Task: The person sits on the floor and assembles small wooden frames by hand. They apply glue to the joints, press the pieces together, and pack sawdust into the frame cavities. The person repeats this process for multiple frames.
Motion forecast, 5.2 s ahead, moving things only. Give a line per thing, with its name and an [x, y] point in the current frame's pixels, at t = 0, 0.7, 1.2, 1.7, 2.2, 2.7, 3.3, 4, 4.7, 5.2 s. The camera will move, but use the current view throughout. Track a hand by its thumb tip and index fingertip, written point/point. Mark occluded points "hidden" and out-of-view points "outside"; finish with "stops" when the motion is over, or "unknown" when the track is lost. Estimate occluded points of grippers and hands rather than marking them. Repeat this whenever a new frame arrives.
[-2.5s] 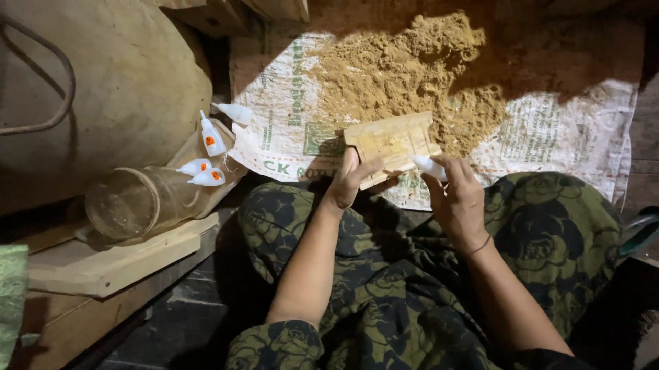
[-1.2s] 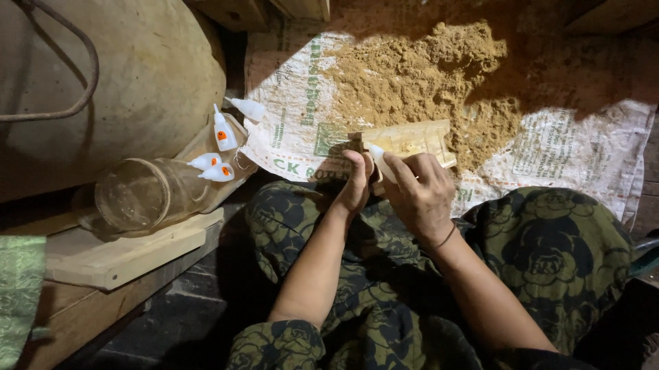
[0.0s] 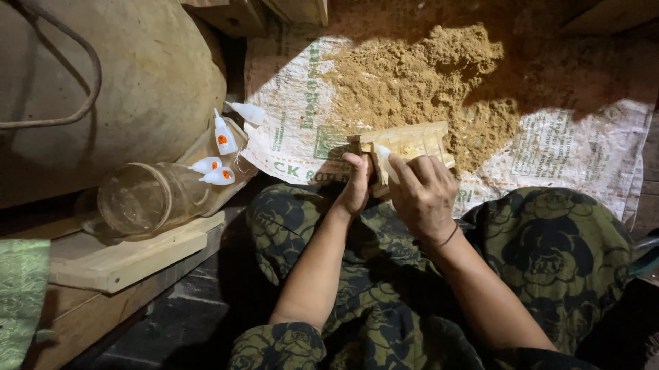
small wooden frame: [405, 150] [400, 154] [397, 154] [397, 154] [399, 155] [401, 155] [400, 156] [342, 102] [345, 136] [374, 144]
white plastic glue bottle: [387, 161] [404, 159] [414, 157] [423, 154] [433, 152] [444, 150] [463, 147] [544, 127] [536, 132] [541, 141]
left hand: [361, 140]/[396, 142] [339, 146]/[399, 165] [351, 160]/[378, 156] [350, 155]/[371, 173] [355, 152]/[369, 173] [356, 154]/[369, 175] [358, 150]/[371, 164] [355, 147]/[357, 136] [353, 173]/[326, 142] [381, 184]/[351, 140]
right hand: [399, 172]/[391, 163] [410, 164]/[407, 158] [419, 160]/[417, 155] [429, 158]/[427, 153] [438, 155]/[438, 149] [449, 153]/[449, 147] [464, 152]/[469, 145] [538, 135]/[548, 133] [533, 140]/[543, 140] [546, 143]/[578, 133]

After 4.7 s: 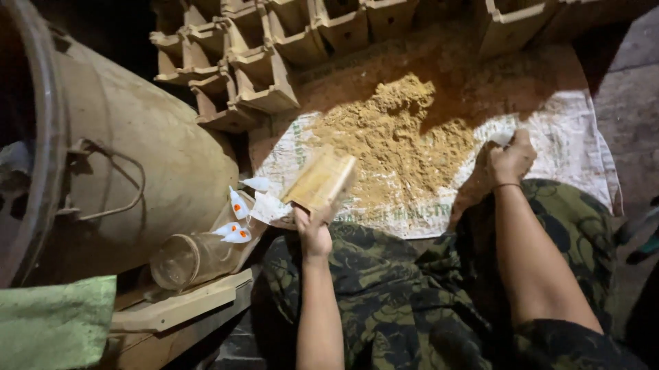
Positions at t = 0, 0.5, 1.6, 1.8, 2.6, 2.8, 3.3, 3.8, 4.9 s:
small wooden frame: [320, 180] [349, 181] [352, 169] [352, 167] [347, 175] [352, 183] [359, 183] [363, 172] [364, 172]
left hand: [332, 206]/[308, 188] [361, 211]/[331, 183] [352, 197]/[328, 175] [357, 196]/[330, 172] [356, 200]/[333, 178] [364, 209]/[336, 182] [366, 210]/[338, 180] [364, 201]/[341, 174] [355, 206]/[340, 182]
right hand: [500, 146]/[508, 143] [498, 145]/[514, 130] [422, 173]/[416, 168] [416, 175]/[414, 168] [423, 172]/[419, 167] [427, 171]/[427, 171] [427, 171]/[430, 168] [396, 176]/[398, 172] [390, 180]/[396, 167]

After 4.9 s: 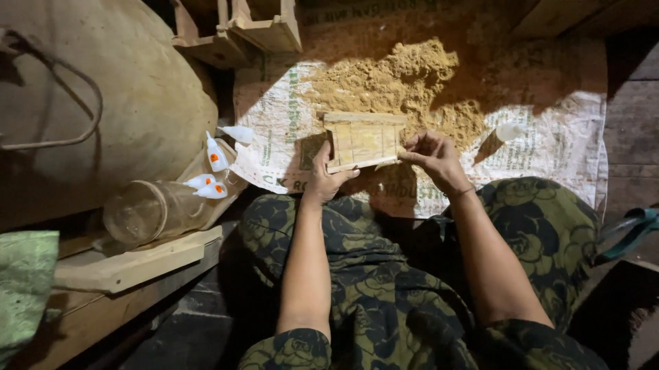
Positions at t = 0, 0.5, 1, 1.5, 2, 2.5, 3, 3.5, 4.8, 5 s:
left hand: [347, 177]/[335, 148] [347, 175]/[334, 147] [352, 173]/[336, 143] [348, 176]/[334, 146] [354, 174]/[336, 142] [361, 172]/[343, 137] [354, 168]/[334, 139] [365, 172]/[331, 137] [364, 166]/[350, 136] [366, 169]/[351, 139]
right hand: [395, 156]/[404, 143] [395, 156]/[403, 142] [397, 152]/[406, 138] [392, 156]/[403, 137] [392, 147]/[410, 132] [369, 175]/[373, 154] [413, 147]/[413, 143] [429, 149]/[435, 145] [363, 167]/[367, 151] [374, 167]/[376, 156]

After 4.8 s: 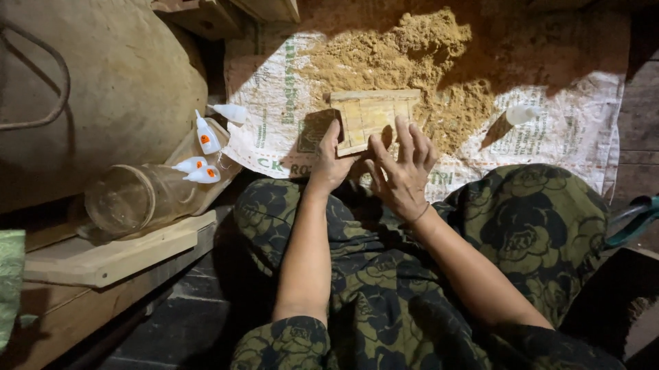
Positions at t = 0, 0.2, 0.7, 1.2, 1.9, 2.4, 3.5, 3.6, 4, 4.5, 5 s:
left hand: [367, 152]/[353, 119] [368, 155]/[353, 122] [364, 156]/[348, 122] [361, 156]/[347, 125] [358, 154]/[344, 124] [354, 153]/[348, 119] [355, 149]/[349, 119] [349, 151]/[347, 123] [359, 151]/[351, 122] [356, 150]/[347, 123] [353, 151]/[342, 122]
right hand: [367, 154]/[372, 136] [378, 154]/[381, 142] [377, 156]/[381, 145] [373, 157]/[375, 139] [423, 143]/[428, 143] [377, 147]/[378, 145] [361, 136]/[366, 125] [363, 122]/[373, 119] [426, 137]/[428, 135] [396, 131]/[401, 131] [350, 152]/[337, 137]

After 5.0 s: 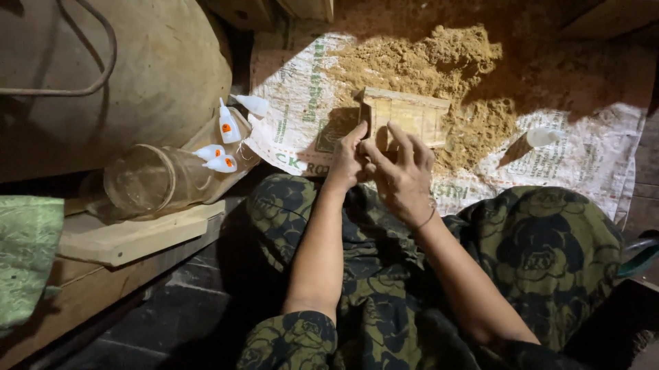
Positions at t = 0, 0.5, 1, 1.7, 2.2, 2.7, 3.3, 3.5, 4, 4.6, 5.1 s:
left hand: [374, 155]/[366, 125] [365, 157]/[370, 127] [367, 152]/[372, 128] [384, 154]/[378, 126] [387, 153]/[379, 120] [389, 153]/[382, 120] [366, 155]/[370, 128] [381, 155]/[381, 128] [389, 152]/[383, 124] [385, 154]/[379, 123] [380, 155]/[378, 121]
right hand: [377, 155]/[369, 139] [376, 129]/[392, 97] [389, 116]/[395, 95] [450, 134]/[461, 123] [402, 143]/[437, 111] [410, 126]/[428, 106] [394, 125]/[400, 107] [396, 118]/[409, 104] [451, 150]/[451, 145] [442, 145]/[454, 139] [442, 144]/[452, 134]

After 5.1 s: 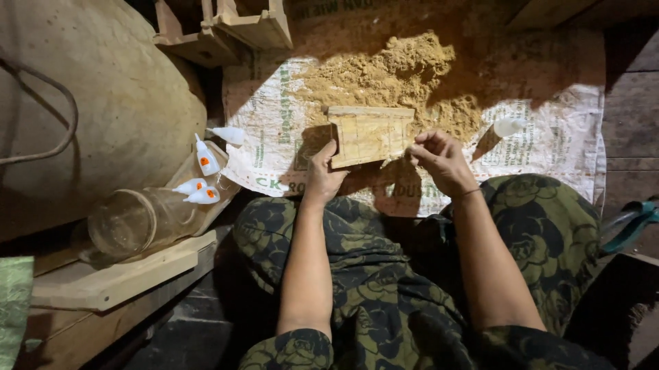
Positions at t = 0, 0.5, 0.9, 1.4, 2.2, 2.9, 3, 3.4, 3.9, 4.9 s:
right hand: [409, 148]/[418, 137] [428, 139]/[428, 133] [424, 150]/[428, 151] [403, 152]/[407, 147] [404, 150]/[414, 135] [447, 123]/[446, 112] [489, 124]/[489, 103] [503, 115]/[528, 107] [415, 155]/[416, 154] [407, 151]/[410, 145]

